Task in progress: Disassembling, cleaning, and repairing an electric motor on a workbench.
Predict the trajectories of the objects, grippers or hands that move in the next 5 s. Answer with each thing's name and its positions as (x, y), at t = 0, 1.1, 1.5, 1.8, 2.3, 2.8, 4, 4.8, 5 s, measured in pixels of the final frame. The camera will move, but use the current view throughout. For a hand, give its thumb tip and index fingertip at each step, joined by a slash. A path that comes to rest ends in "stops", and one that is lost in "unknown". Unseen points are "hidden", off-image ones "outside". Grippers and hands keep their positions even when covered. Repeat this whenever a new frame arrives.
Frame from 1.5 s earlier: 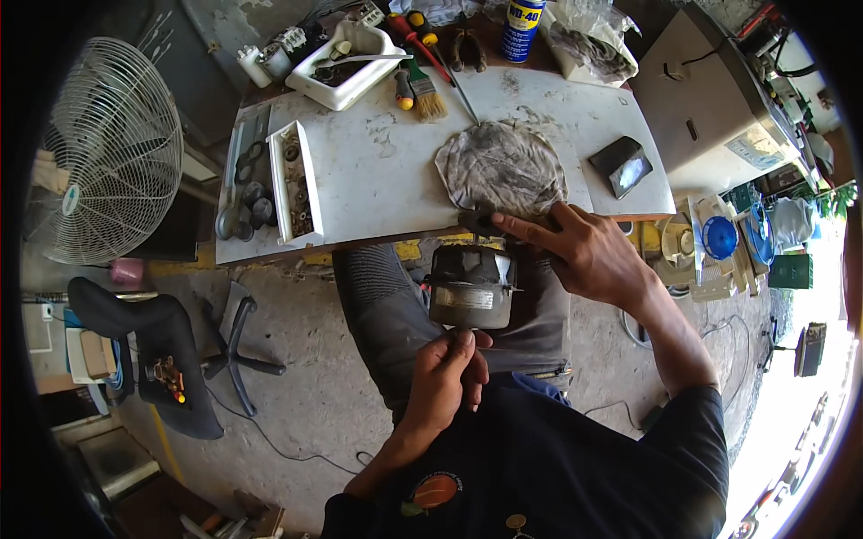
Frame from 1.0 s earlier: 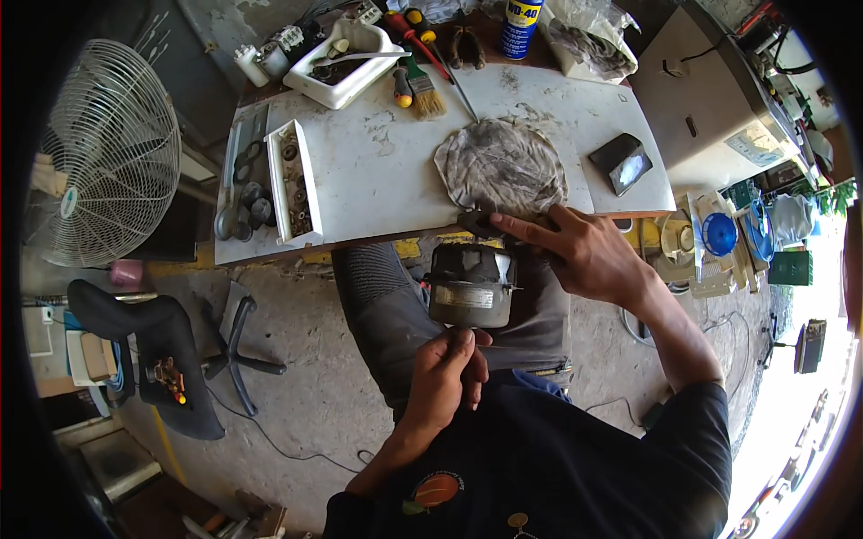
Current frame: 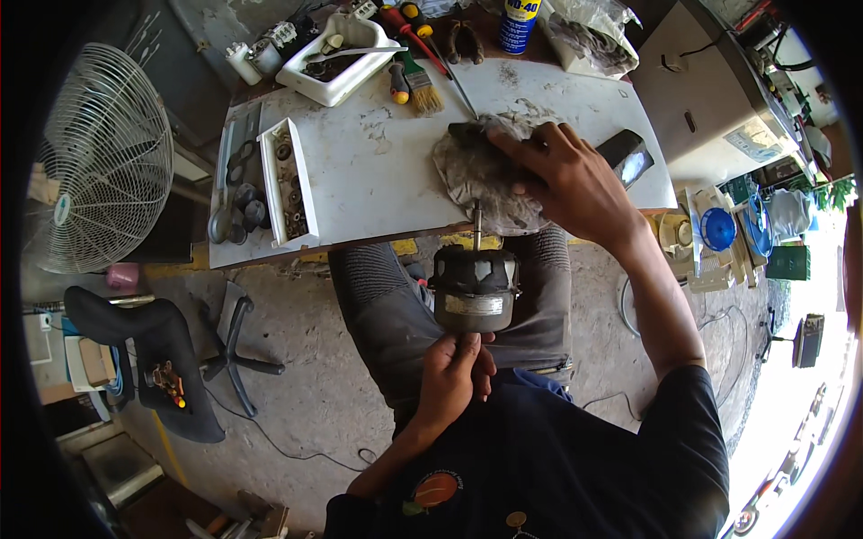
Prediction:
black and grey electric motor: (473, 288) (466, 331) (460, 363) (470, 360) (482, 342) (496, 336) (485, 334) (486, 337) (489, 342)
black and orange pliers: (514, 151) (532, 164) stops
left hand: (475, 333)/(490, 338) (457, 373)/(470, 372) (425, 385)/(455, 374) (438, 375)/(477, 369) (454, 374)/(480, 344) (458, 378)/(478, 352) (457, 375)/(471, 355) (455, 379)/(467, 353) (455, 384)/(463, 352)
right hand: (527, 176)/(498, 135) (494, 261)/(484, 252) (495, 311)/(500, 304) (499, 311)/(508, 311) (523, 274)/(532, 277) (546, 252)/(549, 261) (530, 284)/(517, 250) (524, 295)/(511, 245) (527, 301)/(516, 248)

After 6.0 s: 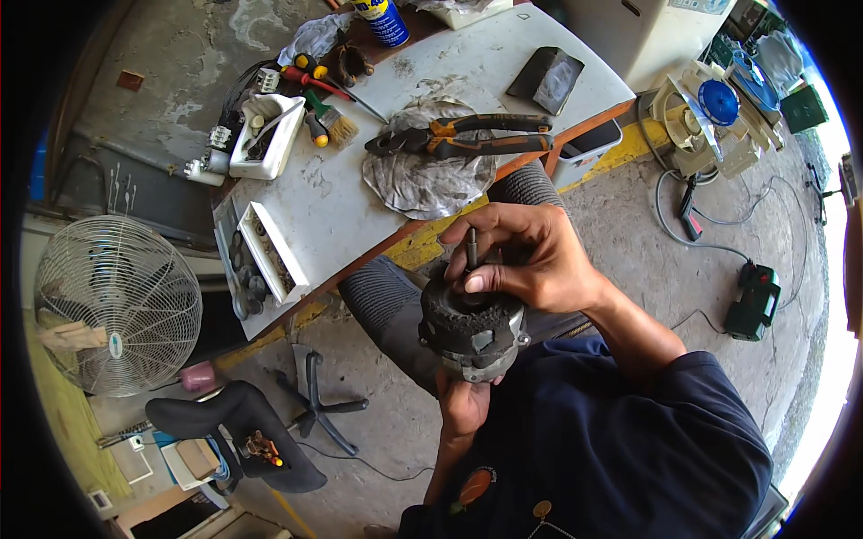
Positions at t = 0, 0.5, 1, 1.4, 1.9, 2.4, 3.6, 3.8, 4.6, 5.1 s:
black and grey electric motor: (473, 325) (474, 317) (428, 376) (422, 357) (448, 338) (430, 337) (445, 313) stops
blue and yellow WD-40 can: (382, 18) (382, 18) (382, 18) (382, 18) (382, 18) outside (478, 293) (477, 293) (478, 294) (530, 211)
left hand: (472, 371)/(464, 334) (468, 361)/(468, 328) (405, 357)/(418, 312) (370, 398)/(401, 303) (443, 380)/(439, 316) (446, 368)/(420, 325) (455, 342)/(426, 301) (457, 341)/(427, 299) (458, 340)/(425, 298) (452, 336)/(426, 298)
right hand: (469, 285)/(447, 234) (470, 265)/(453, 237) (449, 349)/(418, 381) (420, 325)/(396, 343) (402, 46)/(397, 35) outside (462, 308)/(430, 295) (462, 307)/(430, 295) (460, 305)/(428, 294) (486, 235)/(490, 172)

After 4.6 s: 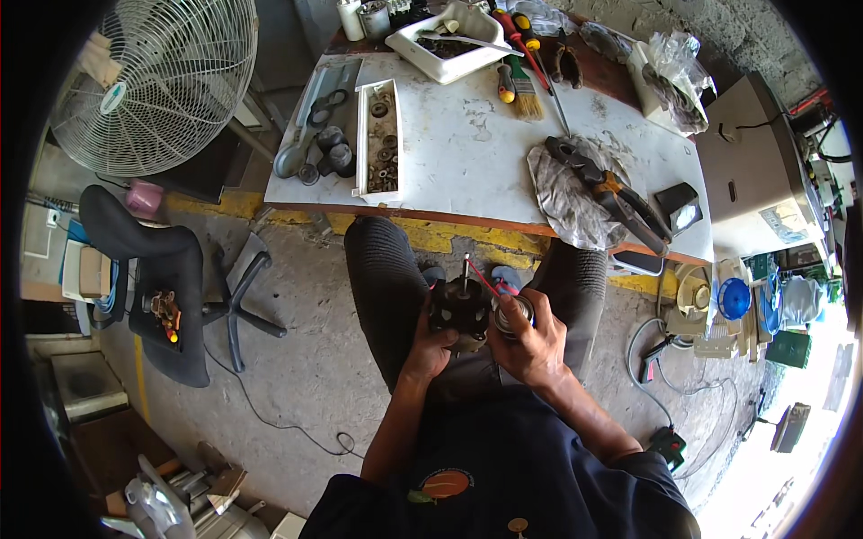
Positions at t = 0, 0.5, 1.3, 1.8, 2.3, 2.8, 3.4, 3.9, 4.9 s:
blue and yellow WD-40 can: (512, 317) (627, 288) (642, 119) stops
white toothbrush: (472, 40) (472, 40) (472, 40) (472, 40) (472, 40) (472, 40) (472, 40) (455, 43) (490, 271)
left hand: (454, 342)/(443, 285) (452, 335)/(444, 286) (439, 307)/(452, 295) (444, 300)/(459, 292) (443, 299)/(459, 293) (442, 299)/(458, 292) (432, 297)/(462, 283) (436, 296)/(463, 280) (432, 325)/(438, 291)
right hand: (498, 316)/(503, 291) (607, 284)/(667, 254) (638, 121)/(688, 112) (469, 346)/(466, 340) (457, 342)/(457, 338) (462, 347)/(461, 345) (574, 91)/(564, 83) (485, 40)/(480, 23) (504, 269)/(504, 286)

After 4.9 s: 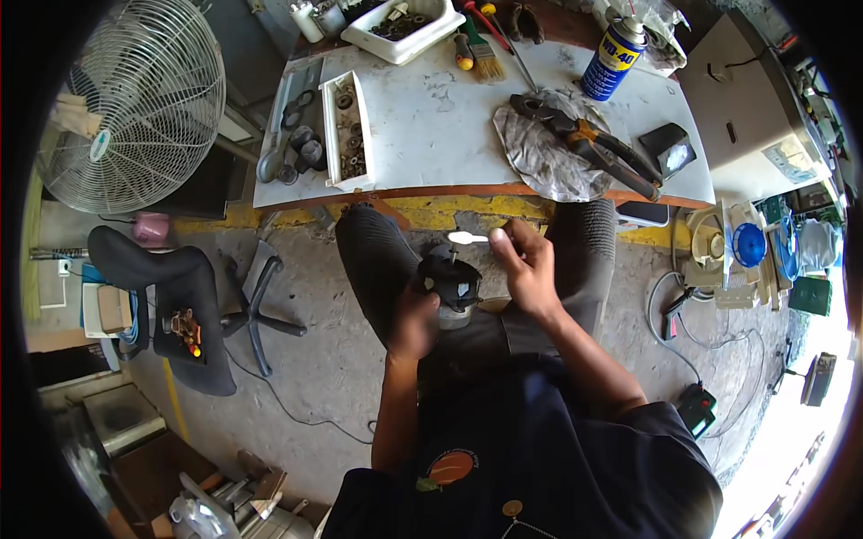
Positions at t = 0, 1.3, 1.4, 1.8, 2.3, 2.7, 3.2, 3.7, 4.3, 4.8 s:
black and grey electric motor: (450, 288) (450, 289) (450, 286) (415, 289) (444, 270) (447, 276) (457, 278) stops
white toothbrush: (485, 240) (496, 241) (503, 221) (481, 256) (460, 314) (457, 318) (506, 235) (492, 227) (490, 233) (517, 232)
left hand: (434, 300)/(438, 266) (438, 302)/(439, 264) (436, 303)/(436, 264) (406, 300)/(404, 260) (427, 288)/(433, 254) (430, 288)/(435, 258) (444, 289)/(446, 256) stops
right hand: (497, 236)/(500, 253) (492, 234)/(495, 251) (489, 238)/(489, 256) (473, 268)/(476, 277) (444, 324)/(443, 307) (441, 326)/(439, 306) (508, 236)/(520, 250) (504, 223)/(513, 244) (501, 229)/(507, 252) (506, 252)/(511, 268)

